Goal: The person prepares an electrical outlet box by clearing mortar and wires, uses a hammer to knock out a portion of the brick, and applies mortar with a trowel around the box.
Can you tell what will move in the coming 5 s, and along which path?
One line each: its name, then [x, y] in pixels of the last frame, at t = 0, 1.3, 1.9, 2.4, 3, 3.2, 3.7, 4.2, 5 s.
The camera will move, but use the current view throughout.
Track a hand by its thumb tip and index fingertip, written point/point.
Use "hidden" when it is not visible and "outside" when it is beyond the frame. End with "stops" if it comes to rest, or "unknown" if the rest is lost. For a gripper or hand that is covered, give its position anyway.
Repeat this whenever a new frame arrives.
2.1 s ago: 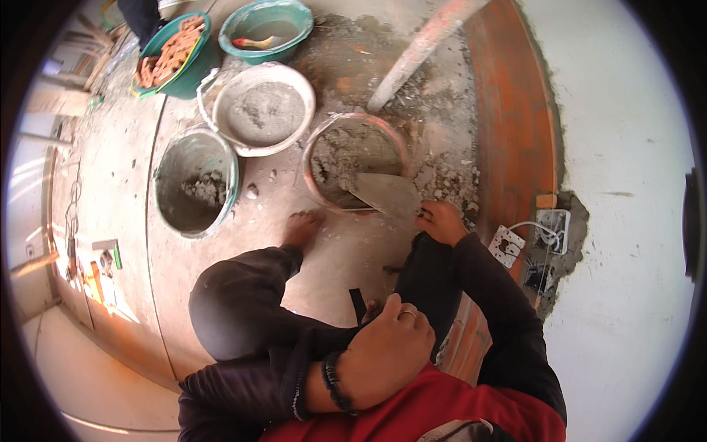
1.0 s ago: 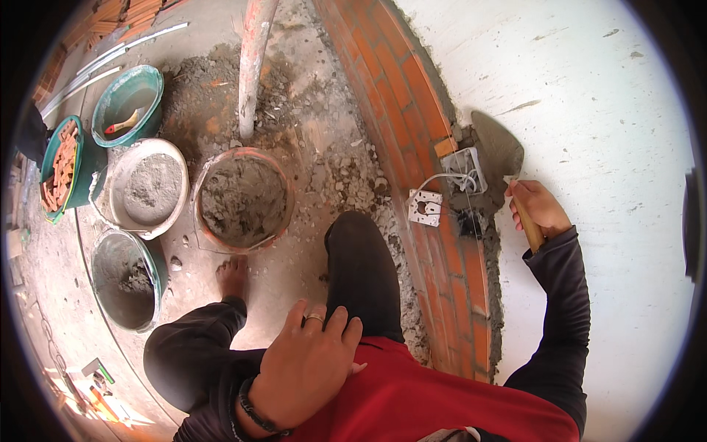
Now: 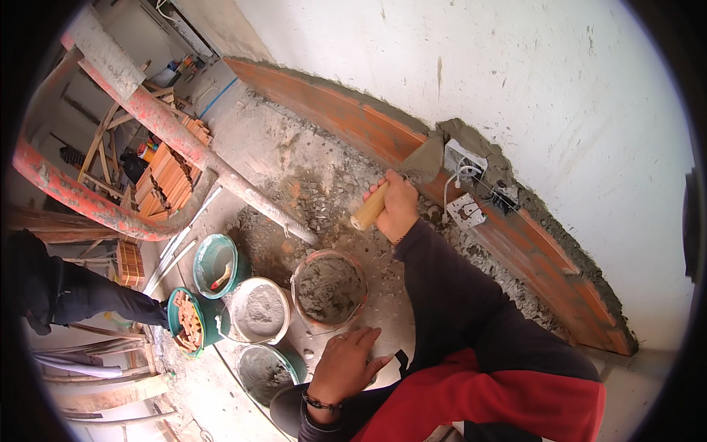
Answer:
steel trowel with wooden handle: [418, 166] [411, 155] [406, 161] [402, 157] [422, 165] [420, 169] [409, 168] [419, 164] [368, 245]
right hand: [390, 169]/[387, 179] [384, 163]/[383, 169] [374, 176]/[376, 180] [383, 172]/[383, 179] [402, 178]/[400, 187] [393, 180]/[393, 188] [390, 184]/[388, 191] [400, 180]/[399, 187] [389, 286]/[391, 282]

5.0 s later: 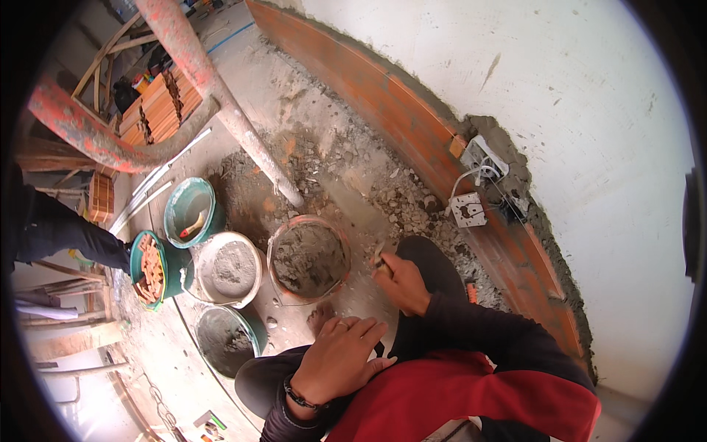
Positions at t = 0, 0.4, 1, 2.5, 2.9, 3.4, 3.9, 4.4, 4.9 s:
steel trowel with wooden handle: [365, 221] [347, 255] [365, 245] [346, 260] [349, 263] [370, 236] [458, 194] [458, 183] [466, 173]
left hand: [390, 361]/[382, 328] [396, 361]/[387, 327] [402, 364]/[388, 332] [414, 359]/[408, 346] [414, 360]/[409, 348] [420, 368]/[414, 345] [417, 379]/[414, 344] [408, 373]/[407, 339] [409, 369]/[409, 335]
right hand: [379, 269]/[381, 266] [387, 279]/[383, 270] [393, 257]/[405, 259] [378, 243]/[372, 238] [381, 254]/[375, 247] [399, 253]/[403, 244] [457, 242]/[463, 232] [443, 224]/[447, 225] [454, 215]/[454, 221]

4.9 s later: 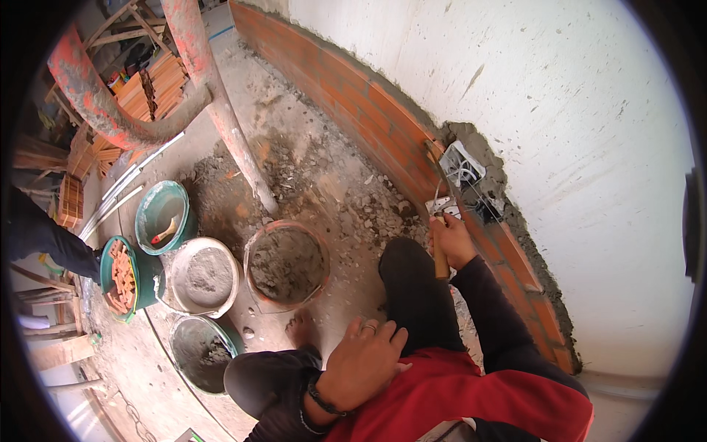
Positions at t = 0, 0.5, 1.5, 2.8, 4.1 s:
steel trowel with wooden handle: [442, 177] [442, 179] [437, 182] [429, 186] [421, 200]
right hand: [431, 217]/[430, 223] [436, 218]/[431, 223] [428, 223]/[425, 229] [425, 225]/[428, 226] [420, 245]/[424, 241]

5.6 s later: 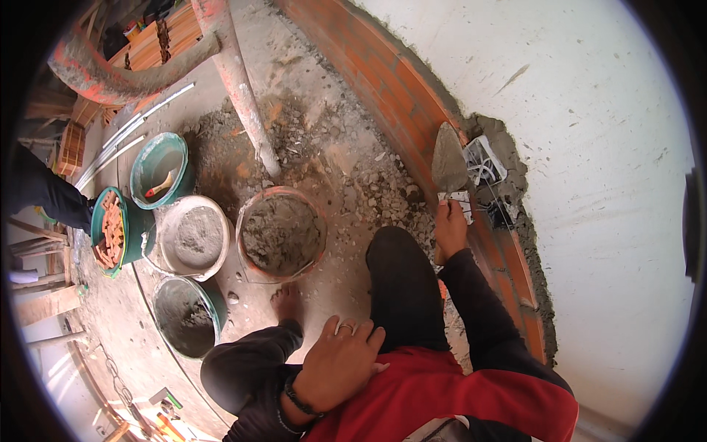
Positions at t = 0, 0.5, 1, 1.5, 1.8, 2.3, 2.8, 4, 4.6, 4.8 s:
steel trowel with wooden handle: [450, 168] [451, 168] [446, 169] [357, 200] [350, 223] [428, 168] [433, 160] [444, 156] [343, 193] [335, 208]
left hand: [381, 368]/[376, 334] [382, 366]/[378, 332] [382, 364]/[377, 331] [384, 365]/[379, 333] [379, 361]/[377, 328] [373, 356]/[373, 324] [376, 353]/[374, 319] [380, 349]/[374, 321] [371, 334]/[367, 316] [352, 346]/[354, 329]
right hand: [441, 202]/[442, 203] [443, 204]/[446, 205] [438, 201]/[442, 203] [384, 219]/[388, 223] [370, 228]/[387, 236] [430, 194]/[431, 201] [431, 187]/[435, 190] [438, 192]/[442, 188] [380, 229]/[380, 217] [371, 243]/[366, 230]

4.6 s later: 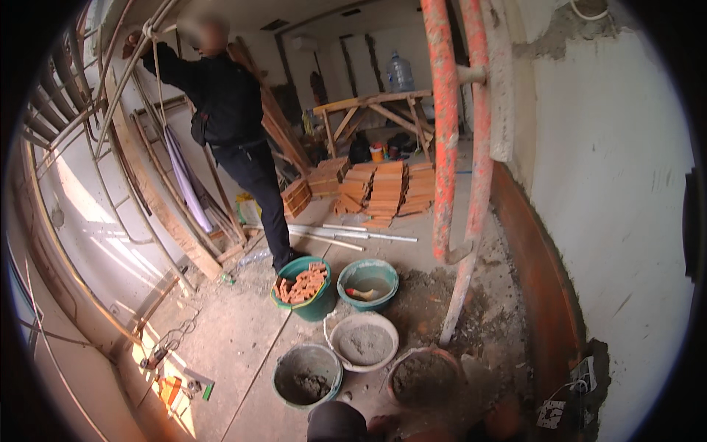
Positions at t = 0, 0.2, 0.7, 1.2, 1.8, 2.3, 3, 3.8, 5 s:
steel trowel with wooden handle: [477, 378] [466, 385] [461, 387] [471, 394] [475, 395] [482, 391] [472, 394] hidden [478, 372]
right hand: [486, 413]/[491, 406] [473, 420]/[476, 411] [476, 409]/[479, 400] [485, 409]/[488, 404] [492, 408]/[498, 403] [495, 408]/[501, 403] [495, 408]/[499, 404] [503, 417]/[506, 412] [490, 389]/[500, 387]

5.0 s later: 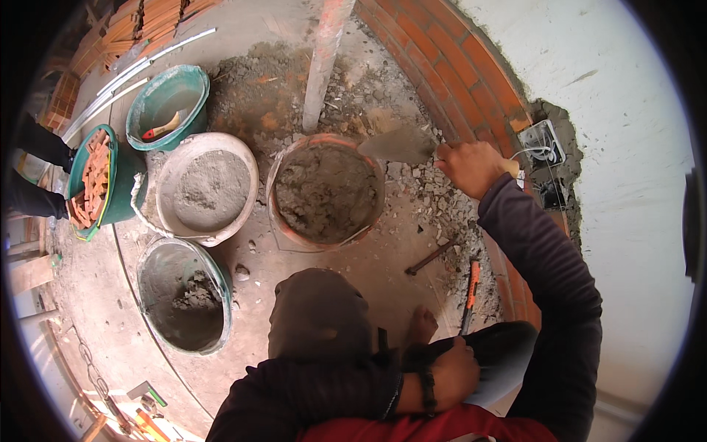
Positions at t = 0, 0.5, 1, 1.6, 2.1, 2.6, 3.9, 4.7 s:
steel trowel with wooden handle: [407, 147] [405, 164] [399, 160] [360, 148] [366, 167] [390, 203] [366, 159] [356, 195]
left hand: [459, 380]/[454, 372] [455, 385]/[453, 376] [452, 389]/[450, 380] [468, 387]/[467, 377] [465, 386]/[463, 376] [464, 391]/[465, 379] [453, 390]/[450, 385] [453, 360]/[444, 360]
right hand: [441, 169]/[450, 162] [435, 192]/[444, 189] [428, 181]/[432, 173] [391, 151]/[399, 149] [387, 172]/[396, 170] [418, 208]/[430, 202] [399, 189]/[402, 181] [393, 207]/[401, 202]

